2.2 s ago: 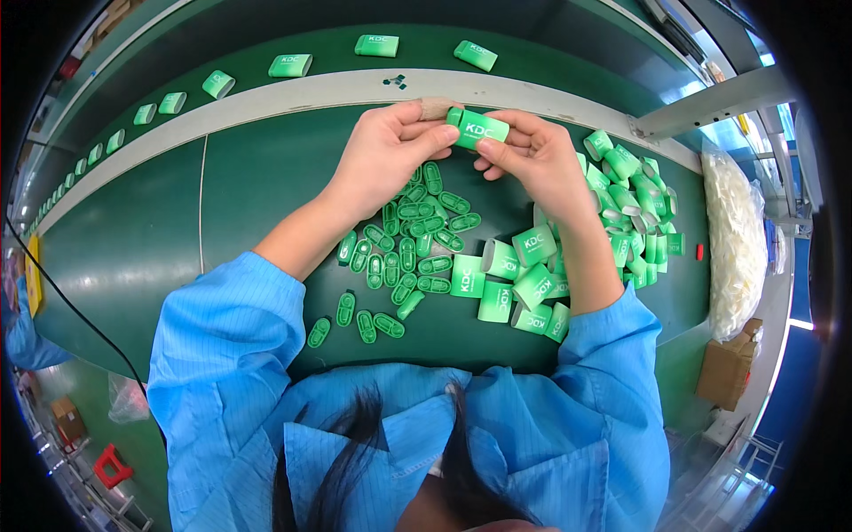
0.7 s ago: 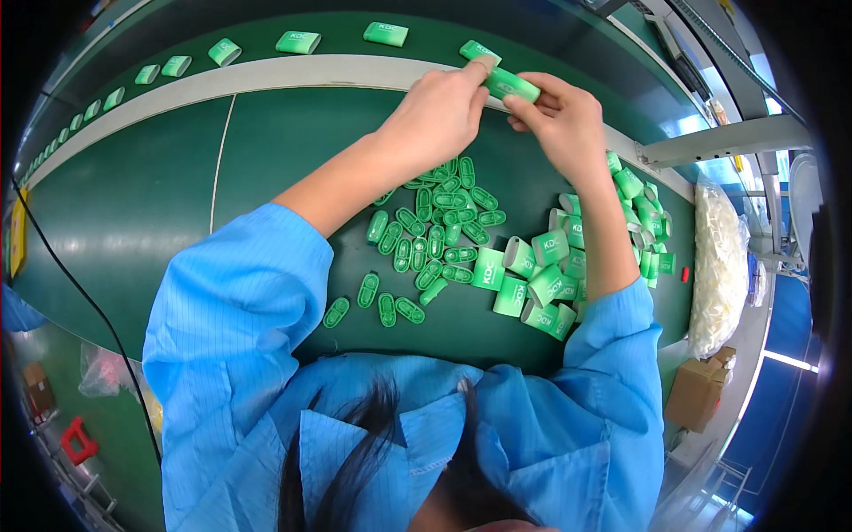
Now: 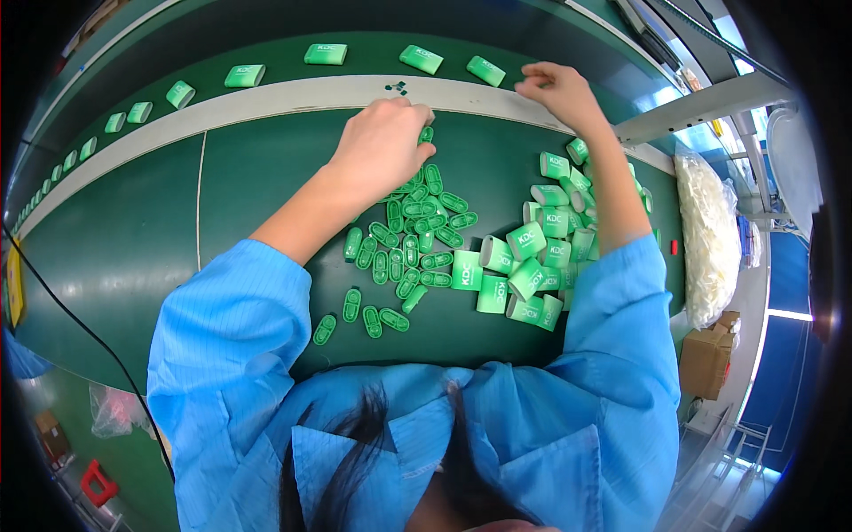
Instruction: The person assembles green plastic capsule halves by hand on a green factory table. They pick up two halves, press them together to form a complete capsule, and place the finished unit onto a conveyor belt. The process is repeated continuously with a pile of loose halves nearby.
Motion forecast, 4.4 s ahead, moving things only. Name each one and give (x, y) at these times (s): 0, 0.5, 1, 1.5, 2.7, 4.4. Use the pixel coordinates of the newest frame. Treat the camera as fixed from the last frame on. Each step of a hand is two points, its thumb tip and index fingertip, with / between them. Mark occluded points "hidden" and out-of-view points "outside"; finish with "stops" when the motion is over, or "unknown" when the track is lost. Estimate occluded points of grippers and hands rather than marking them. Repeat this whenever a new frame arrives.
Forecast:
green KDC shell: (554, 166) (511, 136) (485, 136) (490, 134) (460, 70) (460, 70)
green KDC shell: (497, 254) (497, 254) (497, 254) (497, 254) (501, 225) (484, 119)
green oval cap: (426, 134) (449, 127) (459, 121) (465, 125) hidden hidden
green oval cap: hidden hidden hidden hidden (416, 145) (461, 110)
left hand: (426, 147)/(420, 124) (453, 129)/(460, 107) (459, 133)/(459, 126) (462, 142)/(467, 117) (410, 151)/(407, 136) (461, 133)/(457, 102)
right hand: (520, 91)/(526, 74) (505, 139)/(507, 131) (481, 143)/(471, 139) (484, 147)/(481, 130) (506, 243)/(491, 204) (483, 126)/(490, 112)

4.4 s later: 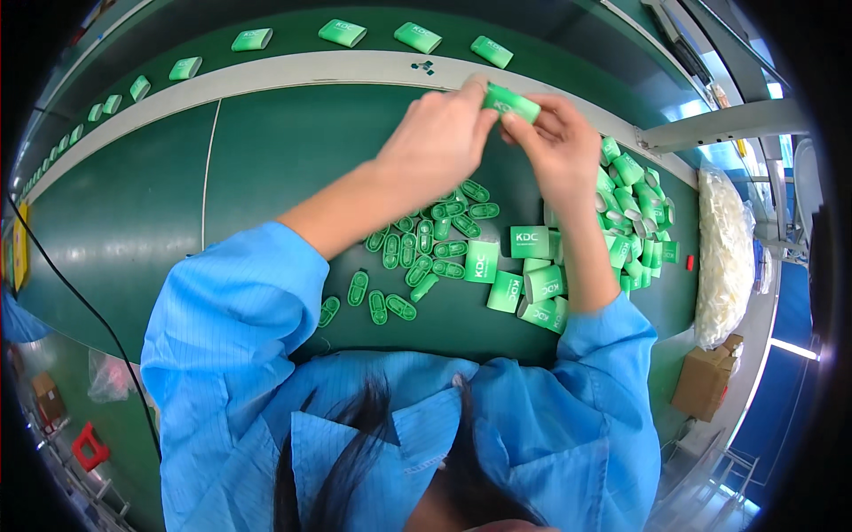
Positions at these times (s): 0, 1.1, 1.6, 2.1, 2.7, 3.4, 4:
green KDC shell: (511, 104) (540, 59) stops
green KDC shell: (530, 242) (523, 126) (521, 124) (523, 125) (534, 58) (496, 52) (496, 52)
green KDC shell: (481, 261) (481, 261) (481, 261) (481, 261) (481, 261) (493, 261) (513, 128)
left hand: (485, 118)/(482, 85) (485, 120)/(490, 102) (485, 122)/(484, 103) (488, 132)/(492, 101) (448, 98)/(443, 79) (474, 123)/(482, 104) (485, 126)/(485, 105)
right hand: (509, 113)/(517, 99) (517, 139)/(519, 121) (509, 132)/(505, 111) (512, 138)/(512, 112) (530, 65)/(538, 55) (496, 262)/(517, 241) (513, 134)/(511, 112)

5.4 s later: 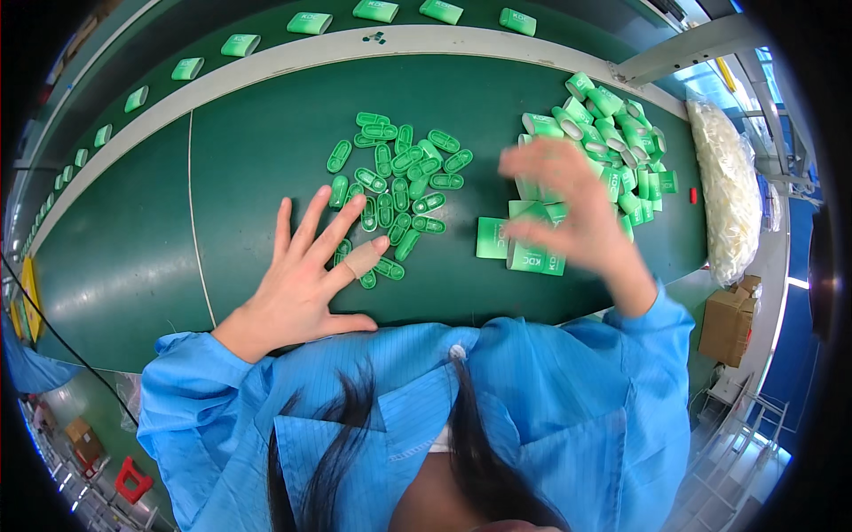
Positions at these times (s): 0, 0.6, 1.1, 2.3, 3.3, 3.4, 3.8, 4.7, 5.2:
green KDC shell: hidden (491, 89) (476, 76) (465, 45) (457, 44) (462, 41) (511, 18) (475, 3) (475, 3)
green KDC shell: hidden hidden hidden (510, 110) (510, 110) (510, 110) (510, 110) (471, 45) (484, 44)
pile of green oval caps: (393, 190) (422, 133) (429, 129) stops
left hand: (371, 329)/(388, 237) (416, 178)/(427, 104) (411, 52)/(407, 45) (438, 52)/(438, 28) (441, 69)/(444, 37) (441, 65)/(447, 32) (399, 69)/(404, 58) (453, 69)/(461, 58) (456, 69)/(456, 54)
right hand: (510, 215)/(514, 155) (486, 119)/(477, 79) (473, 95)/(495, 77) (468, 56)/(461, 45) (466, 60)/(470, 43) (470, 55)/(474, 40) (515, 17)/(527, 11) (478, 60)/(483, 31) (485, 59)/(484, 41)

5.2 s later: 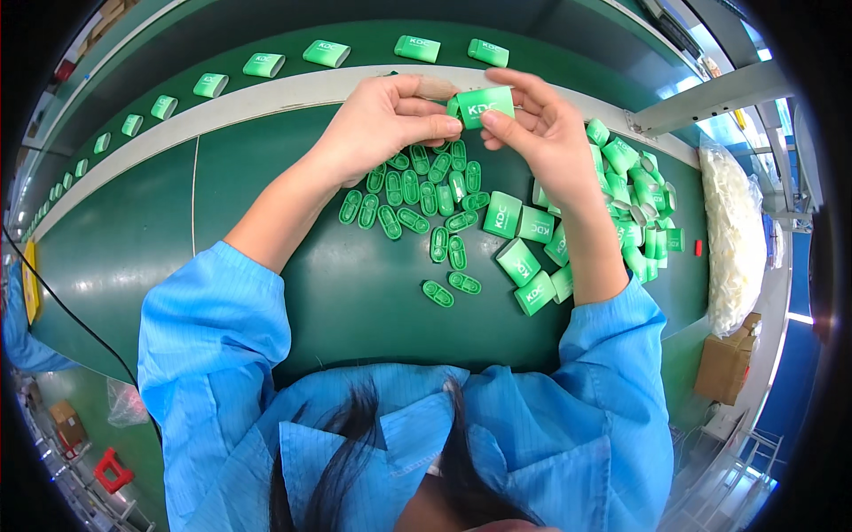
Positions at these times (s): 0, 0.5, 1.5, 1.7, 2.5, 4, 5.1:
green KDC shell: (485, 106) (466, 108) (489, 52) (406, 51) stops
green KDC shell: (502, 214) (502, 214) (502, 214) (502, 214) (483, 106) (507, 62) (463, 59)
green KDC shell: (548, 132) (548, 132) (548, 132) (548, 132) (548, 132) (548, 132) (489, 108)
green oval cap: hidden hidden (401, 110) (410, 107) (449, 94) hidden hidden
green oval cap: hidden hidden hidden hidden hidden (443, 127) (460, 97)
left hand: (454, 123)/(457, 101) (457, 120)/(457, 98) (398, 84)/(393, 65) (396, 100)/(384, 91) (456, 108)/(461, 90) (433, 126)/(432, 109) (459, 112)/(460, 99)
right hand: (488, 113)/(488, 89) (483, 121)/(484, 96) (508, 61)/(517, 52) (517, 57)/(529, 46) (490, 117)/(489, 92) (521, 63)/(535, 53) (491, 117)/(488, 98)

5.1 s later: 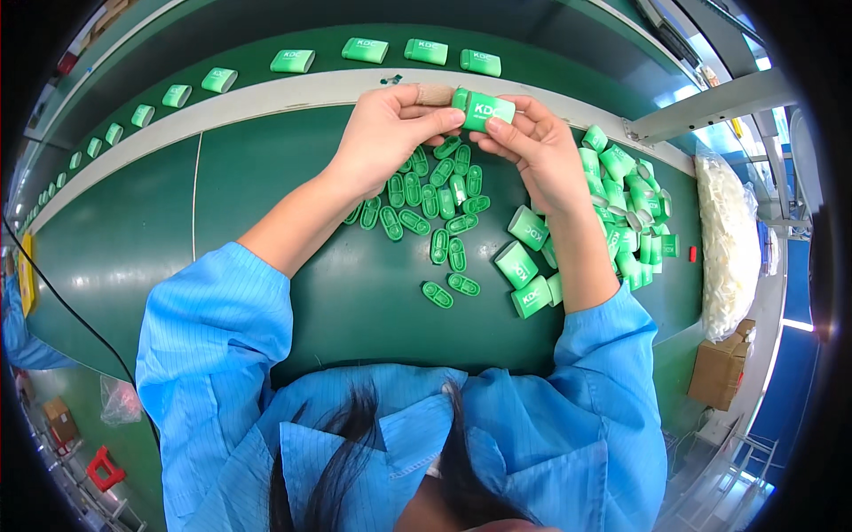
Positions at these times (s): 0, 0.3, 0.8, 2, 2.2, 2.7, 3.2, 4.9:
green KDC shell: (489, 113) (489, 117) (479, 121) (399, 44) stops
green KDC shell: hidden hidden hidden (529, 150) (487, 134) (495, 118) (485, 123) (483, 52)
green oval cap: hidden hidden hidden (449, 125) (457, 120) (439, 103) (459, 111) hidden
left hand: (459, 117)/(460, 103) (462, 127)/(459, 109) (454, 140)/(454, 111) (448, 134)/(460, 113) (460, 130)/(464, 111) (439, 112)/(451, 104) (457, 127)/(458, 106) (370, 152)/(378, 124)
right hand: (490, 122)/(487, 103) (488, 131)/(493, 105) (483, 134)/(488, 111) (528, 139)/(547, 134) (490, 135)/(497, 105) (483, 129)/(479, 104) (477, 137)/(475, 123) (535, 84)/(549, 78)

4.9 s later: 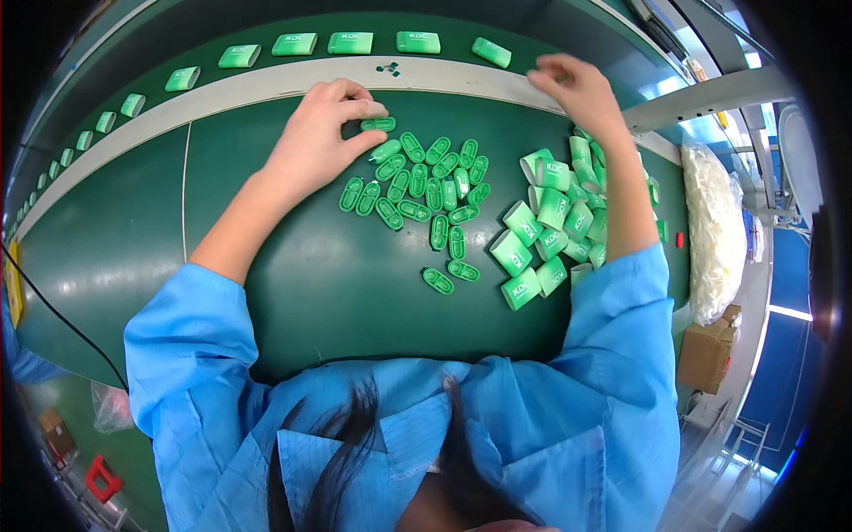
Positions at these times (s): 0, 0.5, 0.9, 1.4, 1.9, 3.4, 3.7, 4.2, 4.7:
green KDC shell: hidden (512, 109) (508, 99) (497, 110) (494, 109) (506, 49) stops
green KDC shell: hidden (520, 154) (520, 154) (520, 154) hidden (497, 102) (493, 106) (494, 107) (486, 113)
green oval cap: (378, 125) (468, 112) (456, 89) (458, 98) (457, 101) hidden hidden hidden hidden
green oval cap: hidden hidden hidden hidden hidden (455, 84) (460, 91) (463, 95) (460, 106)
left hand: (373, 138)/(381, 110) (473, 126)/(474, 104) (462, 100)/(465, 84) (462, 110)/(459, 96) (457, 120)/(461, 85) (463, 99)/(463, 86) (461, 104)/(459, 86) (467, 110)/(461, 93) (463, 127)/(463, 91)
right hand: (530, 76)/(543, 71) (508, 123)/(513, 103) (496, 112)/(497, 92) (490, 120)/(484, 104) (488, 122)/(489, 103) (493, 104)/(484, 89) (491, 115)/(485, 96) (490, 120)/(486, 97) (487, 130)/(489, 105)

